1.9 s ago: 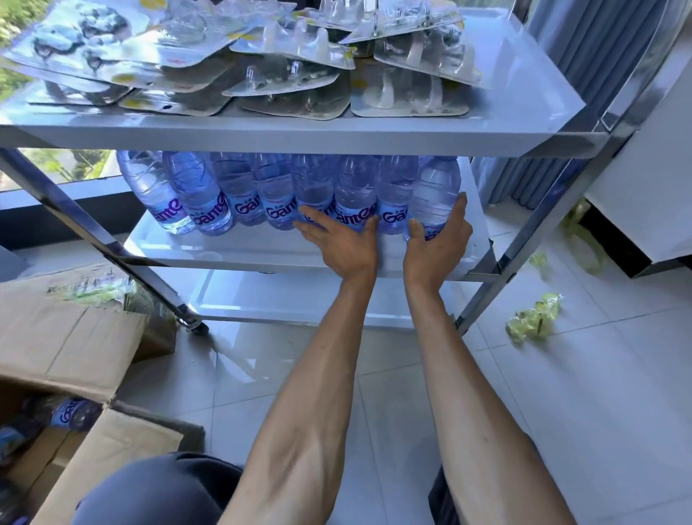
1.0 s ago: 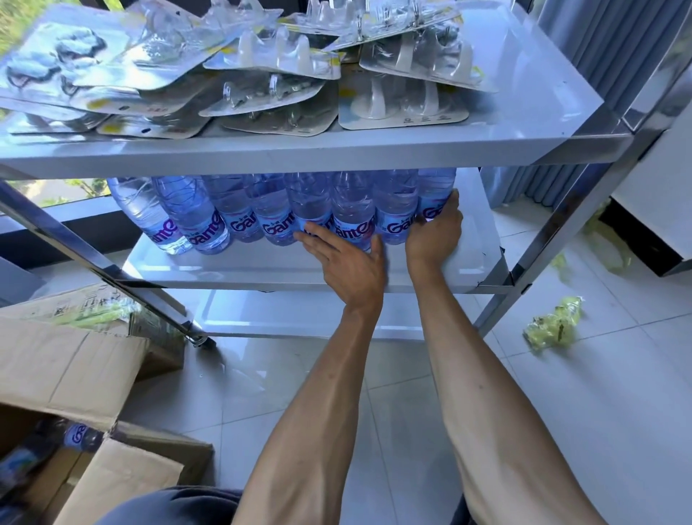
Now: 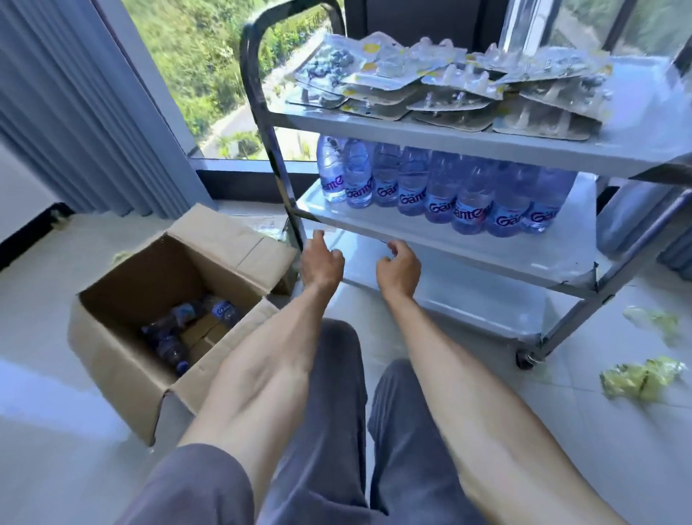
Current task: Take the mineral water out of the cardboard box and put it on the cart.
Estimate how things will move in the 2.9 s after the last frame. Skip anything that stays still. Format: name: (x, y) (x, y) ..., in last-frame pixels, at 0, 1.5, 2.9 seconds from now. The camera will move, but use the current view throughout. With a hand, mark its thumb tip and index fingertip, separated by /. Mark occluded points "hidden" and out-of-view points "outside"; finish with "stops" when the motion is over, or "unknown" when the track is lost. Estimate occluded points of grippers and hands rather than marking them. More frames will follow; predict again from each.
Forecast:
clear water bottle with blue label: (222, 310) (207, 300) (224, 331)
clear water bottle with blue label: (171, 351) (163, 342) (205, 350)
left hand: (332, 250)/(320, 234) (185, 329)/(163, 336) (211, 334)/(202, 351)
right hand: (389, 259)/(390, 244) (212, 310)/(218, 301) (215, 336)/(215, 335)

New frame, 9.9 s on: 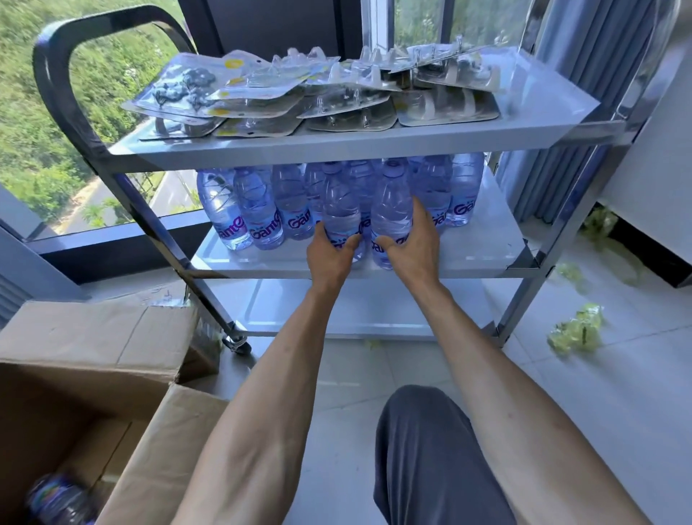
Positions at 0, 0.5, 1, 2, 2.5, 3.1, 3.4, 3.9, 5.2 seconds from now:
clear water bottle with blue label: (391, 214) (465, 205) (475, 203) (472, 205) (473, 204) (454, 211) stops
clear water bottle with blue label: (341, 213) (386, 212) (424, 205) stops
clear water bottle with blue label: (61, 501) (61, 501) (61, 501) (61, 501) (61, 501) (61, 501) (61, 501) (61, 501) (106, 456)
left hand: (358, 234)/(335, 223) (403, 239)/(383, 232) (442, 232)/(412, 221) (441, 236)/(410, 218) (426, 235)/(410, 236) (313, 260)/(316, 260) (186, 304)/(189, 303) (74, 426)/(72, 423) (67, 431)/(62, 447)
right hand: (380, 237)/(409, 198) (451, 227)/(494, 193) (455, 239)/(484, 221) (453, 243)/(481, 226) (456, 244)/(491, 223) (405, 291)/(408, 264) (263, 281)/(254, 272) (110, 369)/(99, 367) (100, 394)/(90, 391)

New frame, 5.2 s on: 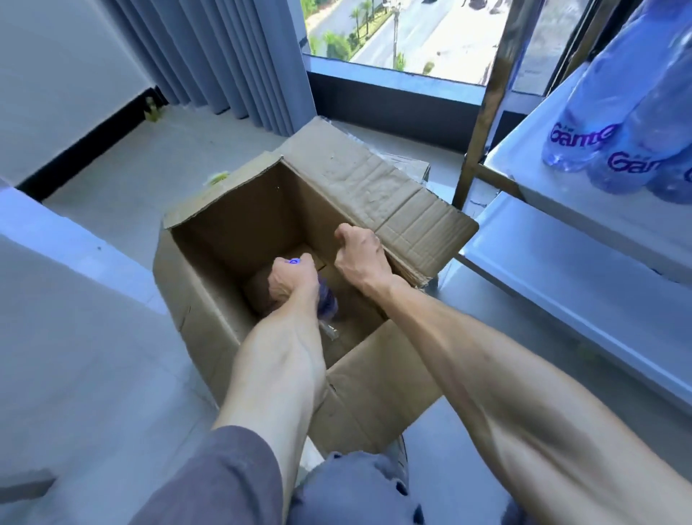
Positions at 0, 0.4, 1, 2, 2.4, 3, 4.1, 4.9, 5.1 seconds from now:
clear water bottle with blue label: (316, 292) (356, 233) outside outside outside outside outside outside outside
left hand: (304, 257)/(294, 266) (368, 179)/(351, 197) outside outside outside outside outside outside outside
right hand: (350, 250)/(340, 239) (439, 234)/(444, 199) (661, 359)/outside outside outside outside outside outside outside

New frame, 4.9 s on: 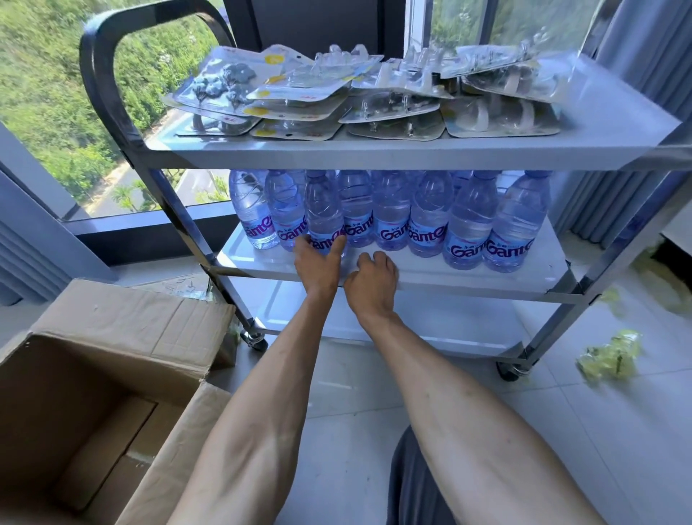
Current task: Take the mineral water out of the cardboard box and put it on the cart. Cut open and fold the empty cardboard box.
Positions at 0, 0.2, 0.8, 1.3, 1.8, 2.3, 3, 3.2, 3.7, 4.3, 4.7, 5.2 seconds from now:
left hand: (341, 235)/(316, 238) (340, 237)/(318, 234) (334, 257)/(318, 252) (329, 247)/(316, 245) (283, 255)/(288, 257) (258, 265)/(259, 262) (38, 140)/(38, 166) outside outside outside unknown
right hand: (357, 271)/(362, 261) (364, 265)/(371, 253) (372, 266)/(372, 253) (374, 269)/(373, 257) (372, 248)/(379, 254) (349, 267)/(353, 266) (175, 158)/(196, 174) (59, 130)/(95, 152) outside outside outside unknown

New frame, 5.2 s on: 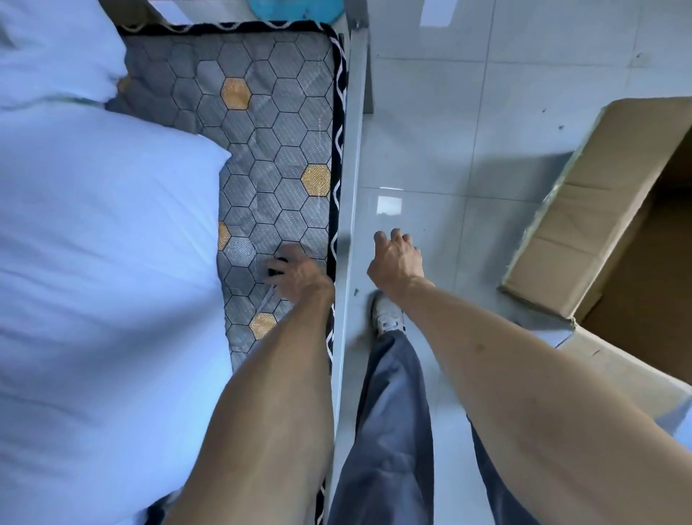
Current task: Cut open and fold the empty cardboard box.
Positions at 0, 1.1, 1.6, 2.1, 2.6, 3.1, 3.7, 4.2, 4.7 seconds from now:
open brown cardboard box: (616, 265) (616, 265) (616, 265) (616, 265) (616, 265) (648, 263) (618, 228) (610, 138) (575, 147)
black-handled scissors: (275, 281) (583, 176) outside outside outside (642, 283) outside outside (653, 184)
left hand: (312, 279)/(279, 252) (580, 168)/(559, 172) outside (668, 220)/(659, 235) outside/(691, 251) (616, 219)/(613, 230) outside/(671, 197) (691, 123)/(687, 117) (563, 156)/(537, 150)
right hand: (381, 258)/(382, 242) (568, 216)/(562, 225) outside (673, 254)/(674, 252) (667, 264)/(673, 268) (614, 289)/(610, 292) (674, 271)/(654, 273) outside (631, 206)/(617, 208)

